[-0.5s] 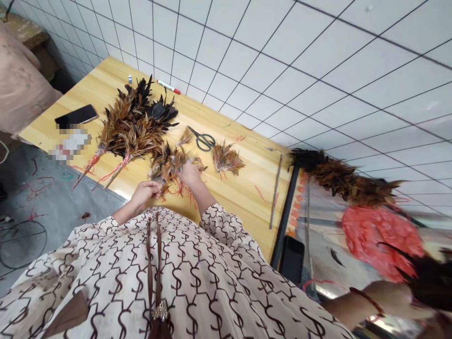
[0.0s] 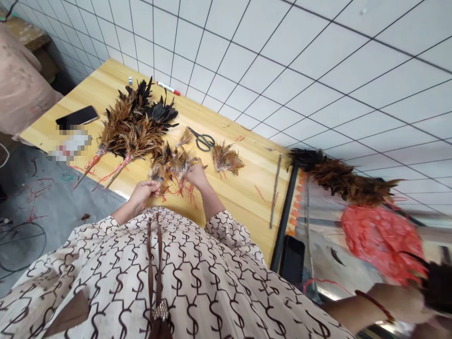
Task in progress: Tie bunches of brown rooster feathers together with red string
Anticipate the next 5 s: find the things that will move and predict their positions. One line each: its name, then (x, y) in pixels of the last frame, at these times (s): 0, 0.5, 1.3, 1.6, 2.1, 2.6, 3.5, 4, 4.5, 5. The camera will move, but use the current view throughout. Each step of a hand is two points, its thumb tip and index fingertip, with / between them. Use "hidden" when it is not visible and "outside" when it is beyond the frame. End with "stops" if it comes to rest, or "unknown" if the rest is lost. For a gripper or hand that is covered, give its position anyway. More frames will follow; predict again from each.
small bunch of brown feathers: (158, 174) (158, 170) (159, 172) (161, 173) (160, 173) (162, 173) (168, 179) (176, 184) (165, 179) (148, 166)
left hand: (165, 185)/(159, 186) (167, 180)/(163, 181) (166, 184)/(162, 182) (165, 186)/(163, 182) (162, 188)/(160, 183) (163, 187)/(160, 183) (156, 165)/(164, 174) (171, 186)/(166, 195) (156, 184)/(151, 187) (135, 169)/(136, 170)
right hand: (180, 173)/(183, 176) (169, 180)/(177, 184) (160, 183)/(167, 190) (160, 184)/(166, 191) (156, 185)/(164, 196) (158, 186)/(163, 197) unknown

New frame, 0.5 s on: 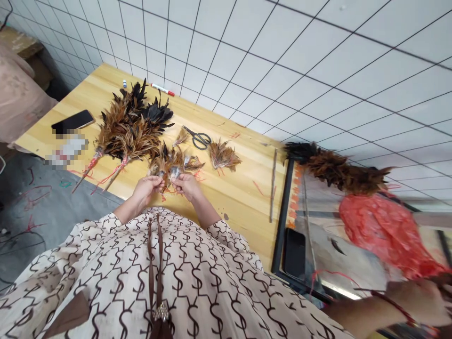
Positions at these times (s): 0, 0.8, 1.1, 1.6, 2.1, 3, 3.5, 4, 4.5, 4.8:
small bunch of brown feathers: (156, 169) (157, 171) (159, 172) (158, 172) (160, 172) (166, 178) (174, 183) (163, 177) (146, 166) (146, 165)
left hand: (165, 179)/(161, 180) (164, 183)/(161, 181) (164, 185)/(161, 181) (161, 187)/(158, 183) (162, 186)/(159, 183) (154, 164)/(162, 173) (170, 184)/(165, 194) (155, 183)/(150, 186) (133, 169)/(134, 170) (134, 168)/(132, 170)
right hand: (167, 178)/(176, 182) (158, 182)/(166, 189) (158, 183)/(165, 190) (155, 184)/(163, 195) (156, 186)/(162, 196) unknown

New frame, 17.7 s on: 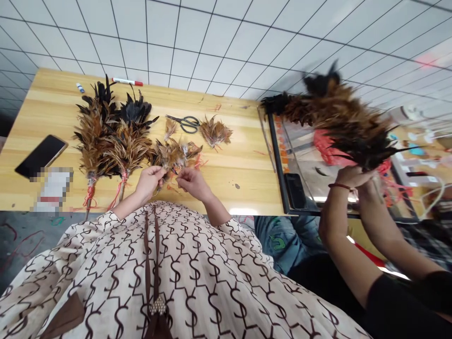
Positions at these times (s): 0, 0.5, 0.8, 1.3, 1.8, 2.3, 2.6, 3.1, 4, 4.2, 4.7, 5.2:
small bunch of brown feathers: (169, 168) (173, 168) (174, 168) (173, 171) (179, 181) (169, 171) (168, 171) (168, 169) (177, 184) (175, 173) (171, 171) (171, 170)
left hand: (169, 169)/(165, 174) (177, 176)/(169, 181) (175, 178)/(168, 181) (168, 179)/(165, 182) (171, 185)/(167, 187) (161, 182)/(162, 183) (166, 178)/(161, 182) (162, 181)/(161, 183) (168, 186)/(166, 191) (163, 175)/(159, 180) (158, 183)/(158, 185) (163, 175)/(157, 180)
right hand: (175, 180)/(179, 180) (175, 178)/(176, 181) (177, 177)/(176, 181) (175, 181)/(174, 188) (172, 180)/(173, 183) (167, 182)/(167, 188) (170, 179)/(169, 185) (165, 186)/(160, 185) (170, 179)/(170, 184) (163, 180)/(165, 187) (167, 183)/(162, 187) (160, 181)/(160, 188)

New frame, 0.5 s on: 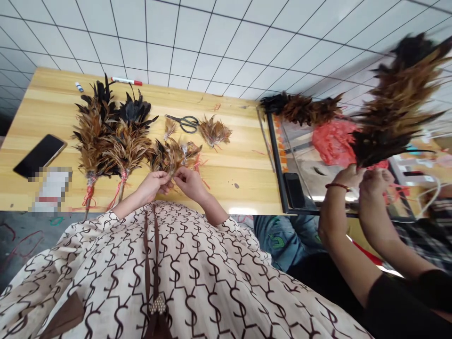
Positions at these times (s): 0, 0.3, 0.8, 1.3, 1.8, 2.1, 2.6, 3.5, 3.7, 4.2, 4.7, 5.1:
small bunch of brown feathers: (173, 168) (173, 167) (173, 171) (179, 181) (168, 170) (168, 170) (168, 168) (177, 184) (175, 172) (170, 170) stops
left hand: (176, 175)/(168, 180) (175, 177)/(167, 181) (168, 178)/(164, 182) (171, 185)/(167, 187) (161, 182)/(161, 183) (165, 177)/(161, 181) (162, 180)/(160, 183) (167, 185)/(166, 190) (163, 174)/(159, 180) (158, 183)/(158, 185) (163, 175)/(157, 180) (158, 180)/(157, 183)
right hand: (175, 178)/(176, 181) (176, 177)/(176, 180) (175, 181)/(173, 188) (172, 179)/(173, 183) (166, 182)/(166, 187) (170, 179)/(169, 185) (165, 185)/(160, 185) (170, 179)/(170, 184) (163, 180)/(165, 186) (166, 182)/(161, 186) (159, 181)/(160, 188) (162, 182)/(161, 189)

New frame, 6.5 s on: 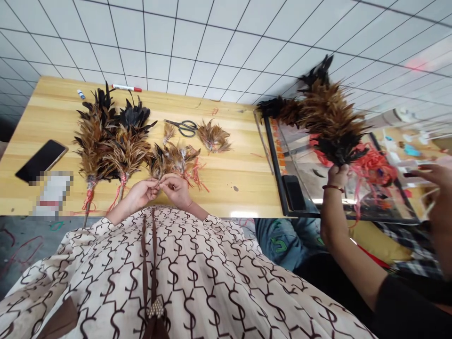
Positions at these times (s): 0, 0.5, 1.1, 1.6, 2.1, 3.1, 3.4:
left hand: (161, 184)/(156, 182) (160, 186)/(158, 183) (161, 188)/(158, 184) (161, 186)/(158, 183) (162, 187)/(158, 185) (166, 190)/(161, 190) (164, 191)/(161, 190)

